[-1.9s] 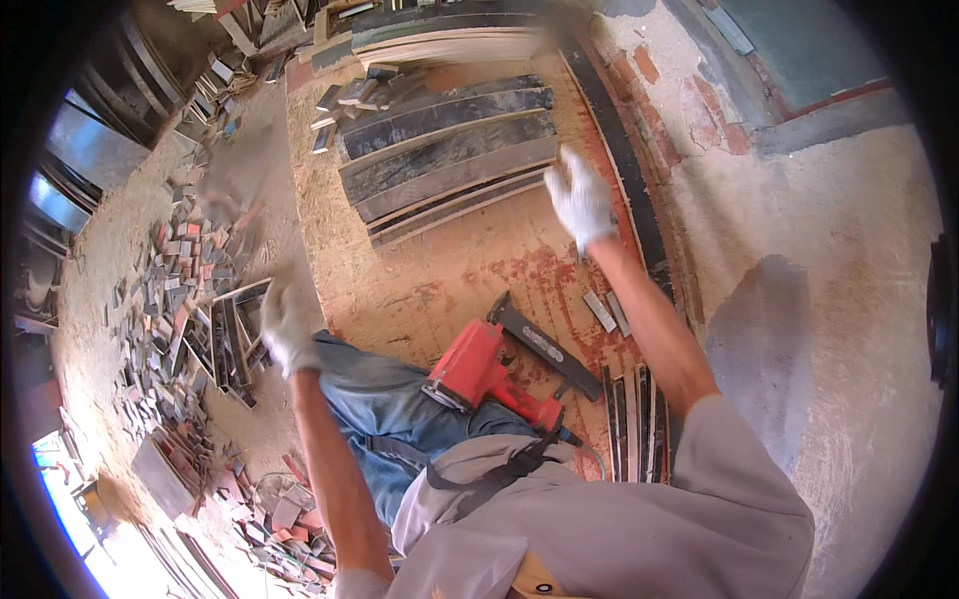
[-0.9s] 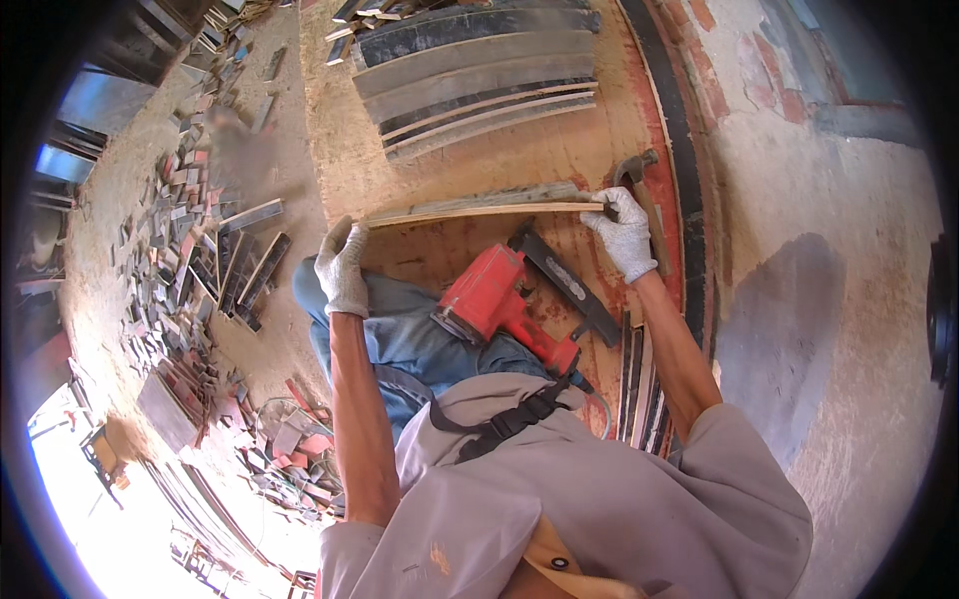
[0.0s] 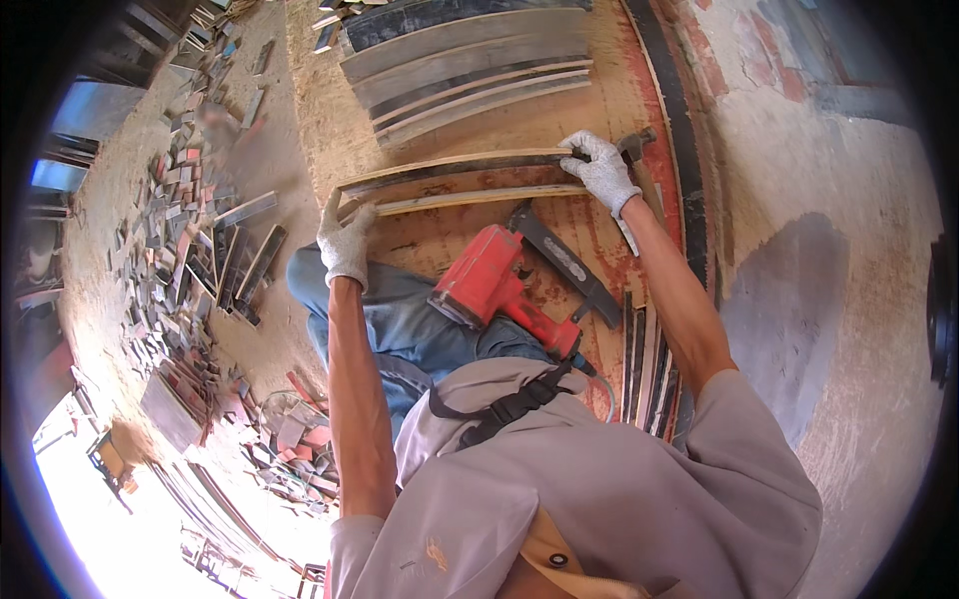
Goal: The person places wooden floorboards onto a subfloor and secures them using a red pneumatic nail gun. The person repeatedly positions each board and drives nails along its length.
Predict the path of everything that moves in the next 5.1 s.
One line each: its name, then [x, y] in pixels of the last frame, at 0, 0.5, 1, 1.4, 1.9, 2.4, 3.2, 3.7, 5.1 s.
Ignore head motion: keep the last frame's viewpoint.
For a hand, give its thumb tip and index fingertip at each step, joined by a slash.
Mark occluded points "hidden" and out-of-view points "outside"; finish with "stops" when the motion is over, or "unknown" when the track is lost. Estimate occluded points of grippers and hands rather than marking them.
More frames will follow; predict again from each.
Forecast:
red pneumatic nail gun: [508, 282] [508, 282] [508, 282] [508, 282] [508, 282] [508, 282] [508, 282] [508, 282] [635, 204]
grey-brown wooden board: [479, 196] [476, 196] [480, 197] [470, 188] [471, 199] [473, 209] [458, 202] [456, 203] [477, 195]
left hand: [370, 208]/[341, 189] [369, 208]/[344, 198] [351, 186]/[348, 187] [345, 194]/[343, 190] [359, 220]/[351, 214] [361, 233]/[353, 228] [347, 230]/[337, 229] [398, 202]/[388, 187] [446, 185]/[439, 185]
right hand: [565, 163]/[562, 150] [586, 206]/[587, 178] [594, 187]/[591, 178] [586, 170]/[584, 162] [577, 172]/[576, 165] [574, 180]/[576, 173] [560, 170]/[563, 163] [553, 166]/[556, 163] [629, 225]/[613, 215]

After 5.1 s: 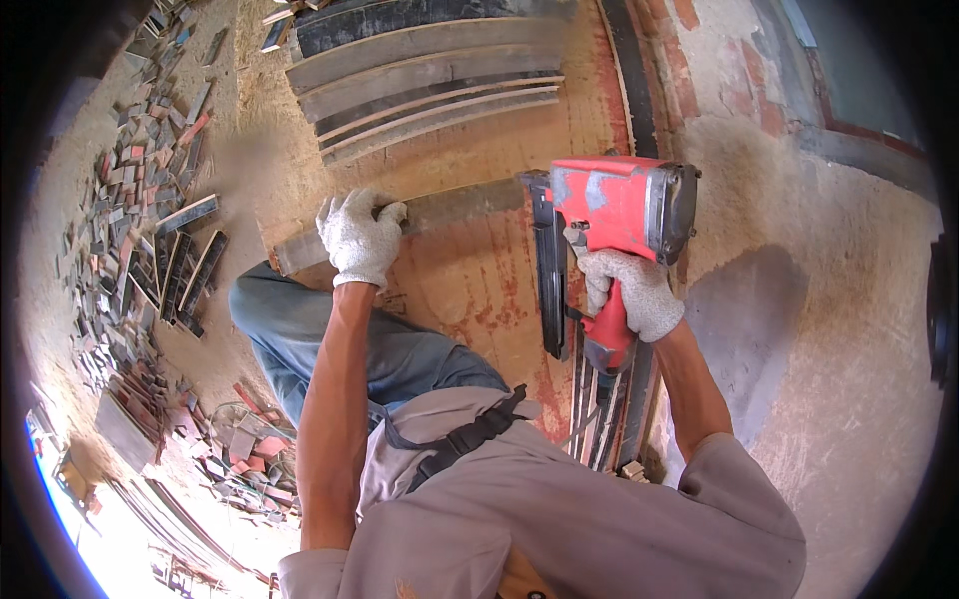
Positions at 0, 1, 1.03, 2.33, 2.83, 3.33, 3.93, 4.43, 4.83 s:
red pneumatic nail gun: [599, 240] [562, 236] [561, 237] [550, 244] [560, 256] [558, 256] [533, 266] [510, 270] [472, 298]
grey-brown wooden board: [427, 213] [420, 212] [419, 213] [407, 216] [461, 218] [458, 222] [450, 222] [441, 219] [294, 246]
black-faced wooden board: hidden hidden hidden hidden [471, 192] [468, 193] [465, 197] [463, 190] [289, 221]
left hand: [395, 204]/[388, 204] [399, 205]/[390, 207] [400, 205]/[391, 207] [313, 228]/[324, 233] [377, 236]/[388, 234] [379, 234]/[392, 235] [378, 234]/[393, 233] [380, 236]/[396, 233] [189, 297]/[192, 283]
right hand: [589, 259]/[572, 244] [547, 263]/[537, 262] [546, 263]/[532, 253] [535, 266]/[526, 269] [543, 282]/[534, 283] [543, 280]/[537, 279] [515, 295]/[511, 300] [496, 311]/[489, 300] [475, 333]/[499, 279]

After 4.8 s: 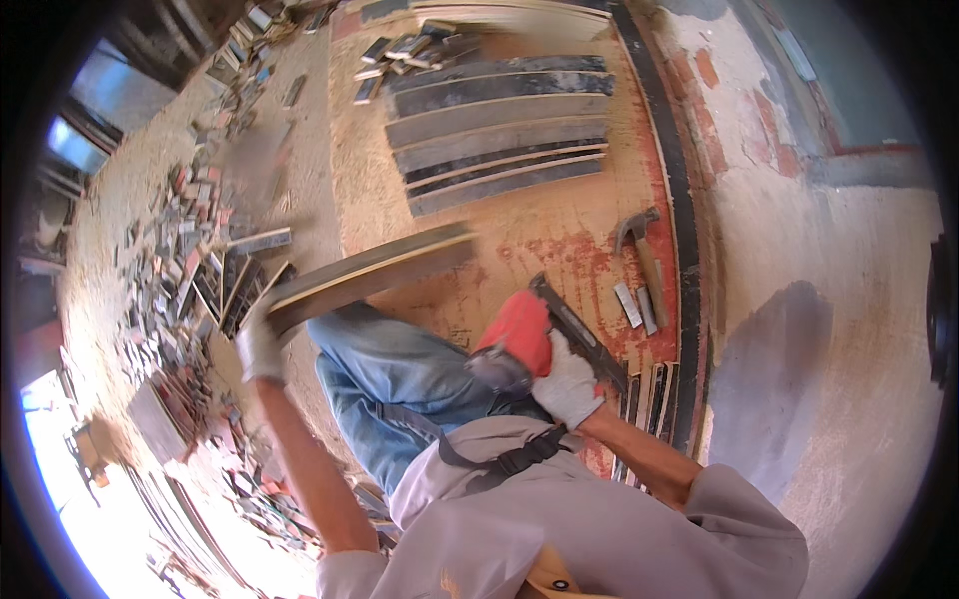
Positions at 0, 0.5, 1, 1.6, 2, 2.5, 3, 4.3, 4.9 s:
grey-brown wooden board: [372, 280] [271, 309] hidden hidden hidden hidden hidden hidden hidden
grey wooden board: [506, 183] [506, 183] [495, 262] [492, 260] [485, 256] [483, 256] [479, 263] [483, 273] [478, 272]
thin dark wooden board: [505, 166] [505, 166] [494, 243] [489, 239] [481, 239] [480, 238] hidden hidden hidden
left hand: [266, 307]/[270, 297] [369, 235]/[350, 219] [390, 262]/[378, 255] [378, 266]/[373, 268] [370, 268]/[368, 270] [379, 269]/[373, 271] [382, 278]/[366, 271] [372, 285]/[358, 279] [375, 281]/[363, 276]
right hand: [528, 373]/[552, 326] [599, 181]/[615, 159] [577, 231]/[587, 216] [594, 229]/[593, 220] [581, 218]/[584, 214] [580, 221]/[586, 225] [579, 241]/[582, 235] [580, 254]/[581, 246] [575, 248]/[583, 248]

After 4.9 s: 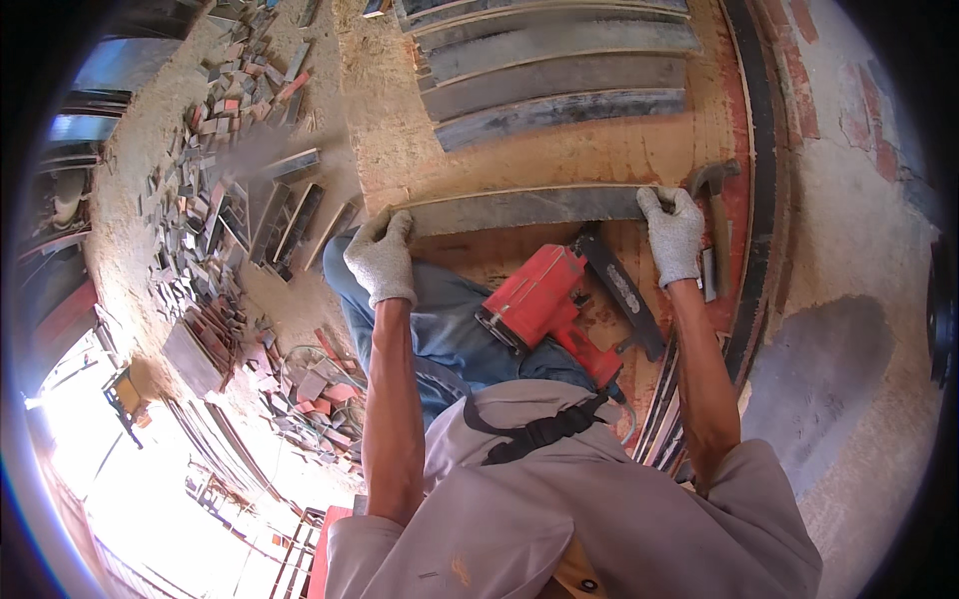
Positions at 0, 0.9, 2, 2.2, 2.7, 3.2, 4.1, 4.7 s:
red pneumatic nail gun: [557, 304] [557, 304] [715, 298] [727, 274] [723, 272] [689, 267] [658, 274] [644, 298]
grey wooden board: [524, 207] [533, 202] [557, 199] [557, 200] [554, 199] [544, 201] [511, 198] [569, 214]
left hand: [402, 215]/[388, 207] [457, 201]/[444, 184] [514, 187]/[507, 186] [514, 187]/[508, 187] [515, 187]/[508, 188] [519, 188]/[512, 191] [399, 187]/[386, 210] [484, 221]/[495, 221]
right hand: [641, 191]/[650, 191] [637, 187]/[644, 190] [681, 323]/[679, 320] [699, 290]/[695, 290] [701, 283]/[690, 267] [670, 282]/[658, 262] [637, 281]/[626, 257] [625, 308]/[631, 327]

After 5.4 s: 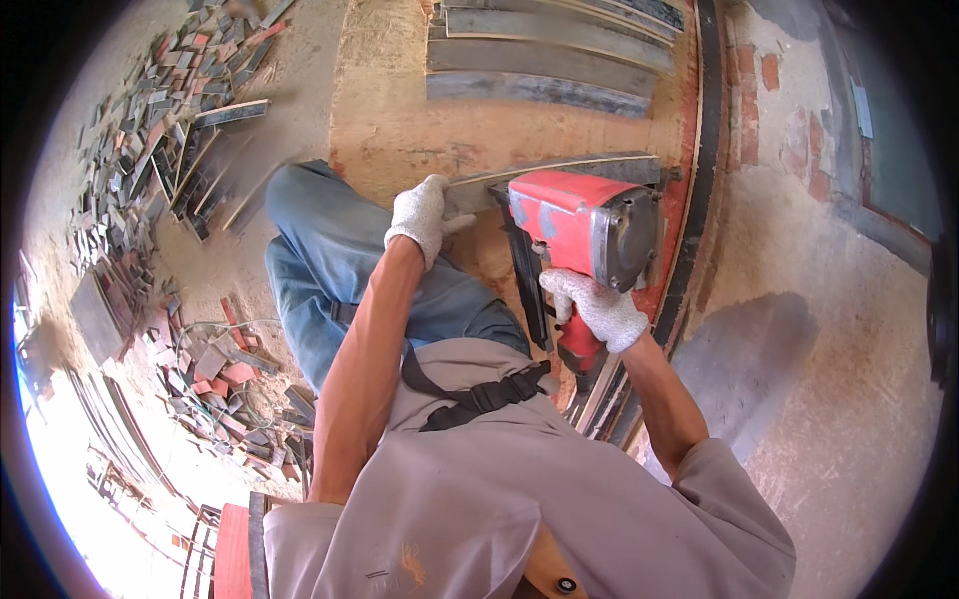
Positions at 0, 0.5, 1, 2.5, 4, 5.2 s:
red pneumatic nail gun: [572, 246] [557, 248] [531, 291] [504, 284] stops
grey wooden board: [517, 183] [538, 175] [524, 173] [529, 162] [204, 161] [204, 161]
mottled blue-grey wooden board: [539, 90] [539, 90] [539, 90] [539, 90] [497, 139] [504, 139]
dark brown wooden board: [541, 61] [541, 61] [541, 61] [541, 61] [490, 118] [497, 117]
claw hammer: [658, 201] [658, 201] [658, 201] [497, 158] [680, 209] [680, 209]
left hand: [443, 180]/[454, 186] [455, 196]/[457, 194] [403, 158]/[416, 166] [397, 137]/[383, 164] [372, 137]/[348, 106] [374, 129]/[361, 97]
right hand: [545, 276]/[545, 285] [529, 283]/[536, 294] [524, 320]/[554, 276] [483, 182]/[498, 167] [582, 152]/[594, 134] [597, 146]/[613, 143]

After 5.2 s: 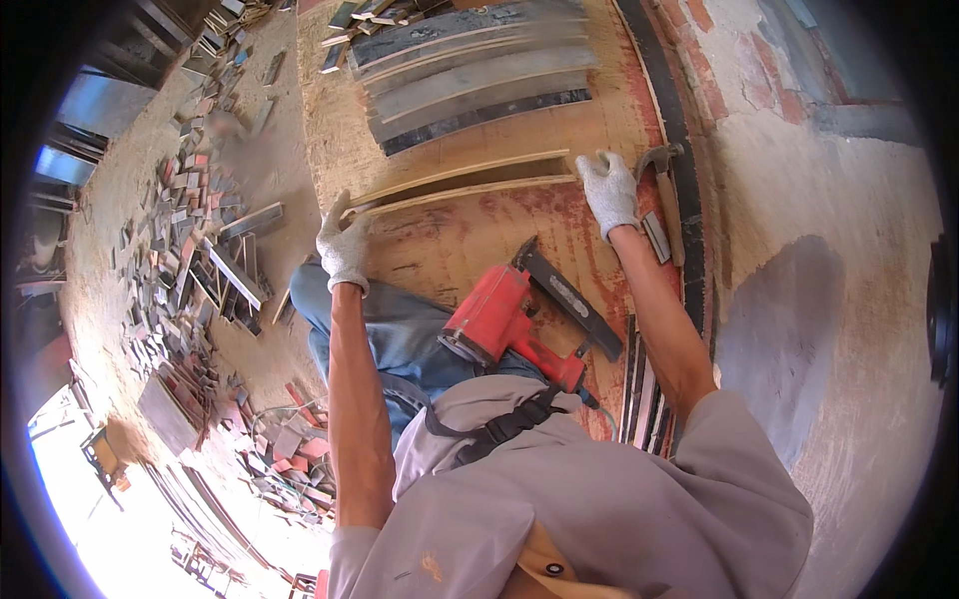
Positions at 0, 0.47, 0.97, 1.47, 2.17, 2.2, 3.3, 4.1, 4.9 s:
mottled blue-grey wooden board: [470, 190] [474, 194] [471, 199] [461, 191] [463, 224] [465, 225] [462, 221] [468, 217] [480, 212]
left hand: [363, 216]/[344, 192] [364, 215]/[344, 193] [346, 202]/[338, 199] [343, 200]/[347, 204] [361, 245]/[351, 242] [362, 246]/[351, 243] [362, 250]/[350, 251] [361, 255]/[349, 257] [453, 219]/[443, 211]
right hand: [563, 163]/[580, 152] [563, 192]/[568, 174] [579, 163]/[575, 156] [567, 152]/[568, 148] [571, 186]/[569, 186] [570, 187]/[569, 187] [570, 188]/[573, 190] [566, 187]/[568, 177] [567, 184]/[568, 184]

